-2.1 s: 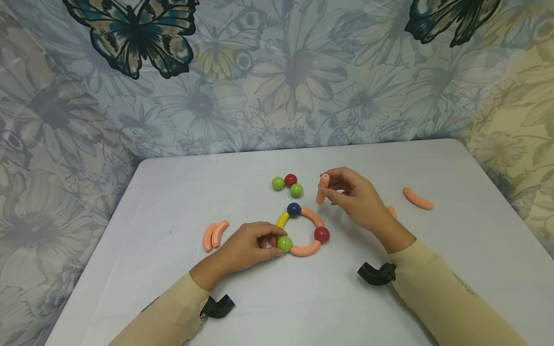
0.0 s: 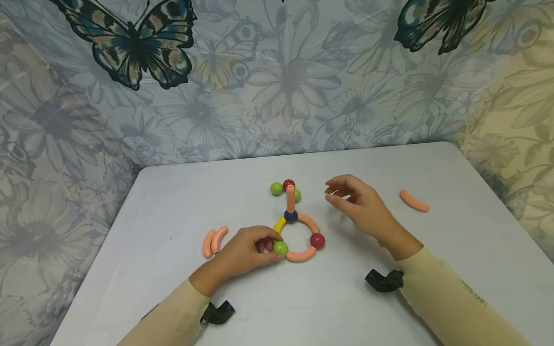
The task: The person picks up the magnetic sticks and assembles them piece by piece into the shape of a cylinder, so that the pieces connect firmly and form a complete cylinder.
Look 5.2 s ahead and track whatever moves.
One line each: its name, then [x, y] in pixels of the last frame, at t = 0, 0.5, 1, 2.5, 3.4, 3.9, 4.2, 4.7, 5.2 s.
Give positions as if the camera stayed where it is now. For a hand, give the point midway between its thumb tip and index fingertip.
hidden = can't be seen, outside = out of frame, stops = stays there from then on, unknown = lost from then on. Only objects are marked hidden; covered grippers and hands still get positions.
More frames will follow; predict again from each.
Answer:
straight peach magnetic stick: [388, 224] [388, 224] [392, 228] [369, 212] [286, 230] [279, 230] stops
left hand: [289, 252] [289, 248] [289, 247] [279, 238] [278, 238] [278, 239] [278, 240] [277, 244] [281, 244]
right hand: [336, 191] [400, 198] [399, 212] [378, 208] [293, 226] [284, 226] [282, 230] [291, 222] [350, 211]

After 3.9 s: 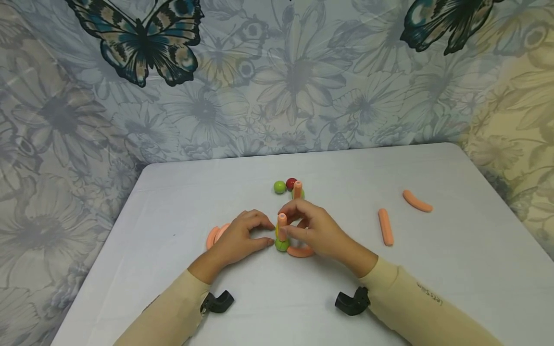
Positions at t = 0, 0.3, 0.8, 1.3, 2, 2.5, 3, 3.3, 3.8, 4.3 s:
straight peach magnetic stick: [386, 227] [386, 227] [386, 227] [385, 227] [384, 226] [391, 219] [382, 224] [355, 220] [324, 220] [322, 226]
right hand: [287, 224] [286, 228] [295, 220] [354, 210] [393, 212] [391, 217] [380, 215] [357, 211] [329, 212] [327, 221]

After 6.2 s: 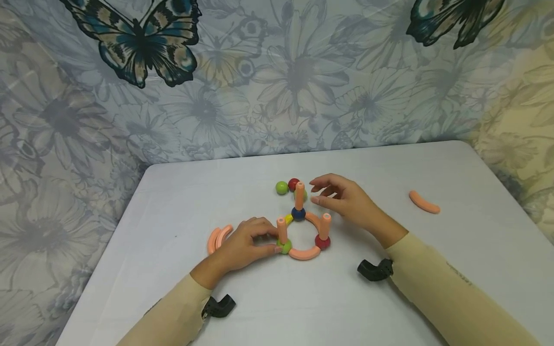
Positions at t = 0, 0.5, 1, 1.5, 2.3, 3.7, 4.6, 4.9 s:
green magnetic ball: [305, 195] [305, 195] [305, 195] [302, 194] [302, 197] [298, 179] stops
right hand: [320, 193] [304, 192] [310, 177] [308, 188] [306, 198] [305, 178] stops

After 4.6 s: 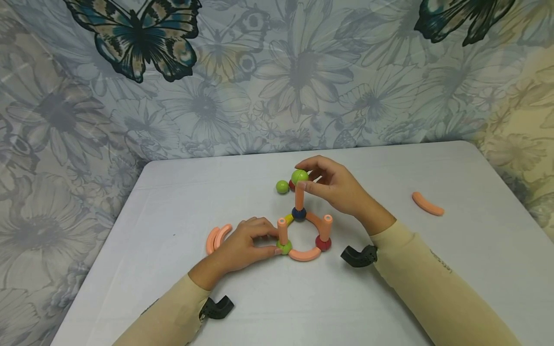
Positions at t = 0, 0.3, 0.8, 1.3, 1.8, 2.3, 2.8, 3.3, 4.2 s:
red magnetic ball: [292, 185] [292, 185] [292, 185] [292, 185] [295, 186] [312, 176] [334, 164] [310, 191] [284, 215]
right hand: [306, 178] [307, 175] [317, 164] [304, 178] [305, 184] [319, 176] [340, 163] [319, 193] [292, 219]

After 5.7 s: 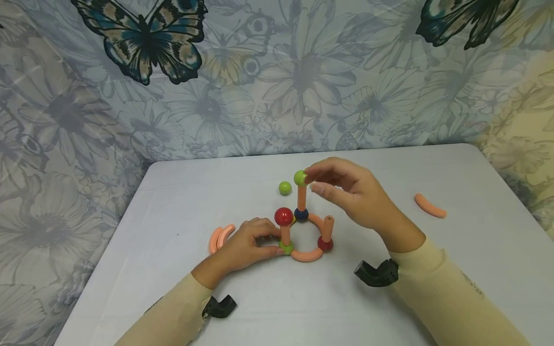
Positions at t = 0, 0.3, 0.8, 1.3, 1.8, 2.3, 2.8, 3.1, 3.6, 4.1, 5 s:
green magnetic ball: [285, 188] [285, 188] [285, 188] [285, 188] [290, 192] [308, 186] [335, 189] [339, 197] [333, 213] stops
left hand: [291, 247] [291, 248] [291, 247] [292, 247] [292, 248] [292, 248] [292, 247] [292, 248] [292, 248] [292, 248] [264, 212]
right hand: [319, 182] [337, 158] [317, 171] [297, 185] [297, 192] [312, 189] [340, 188] [345, 197] [340, 213] [337, 215] [333, 248]

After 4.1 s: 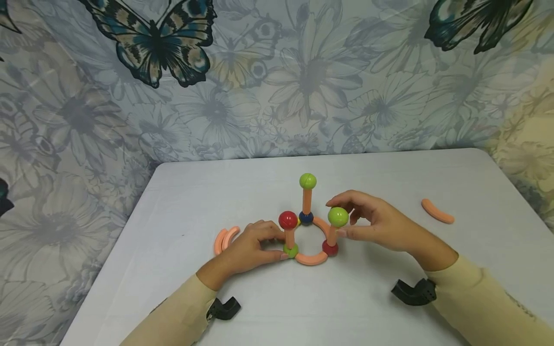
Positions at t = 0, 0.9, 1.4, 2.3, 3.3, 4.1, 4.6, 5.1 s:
curved peach magnetic stick: [229, 236] [229, 236] [229, 236] [244, 242] [262, 211] [283, 194] stops
left hand: [296, 251] [269, 214] [244, 203] [256, 240] [272, 209] [289, 193] [292, 194] [294, 193]
right hand: [342, 219] [338, 252] [338, 253] [337, 252] [337, 253] [341, 253] [347, 229] [321, 201]

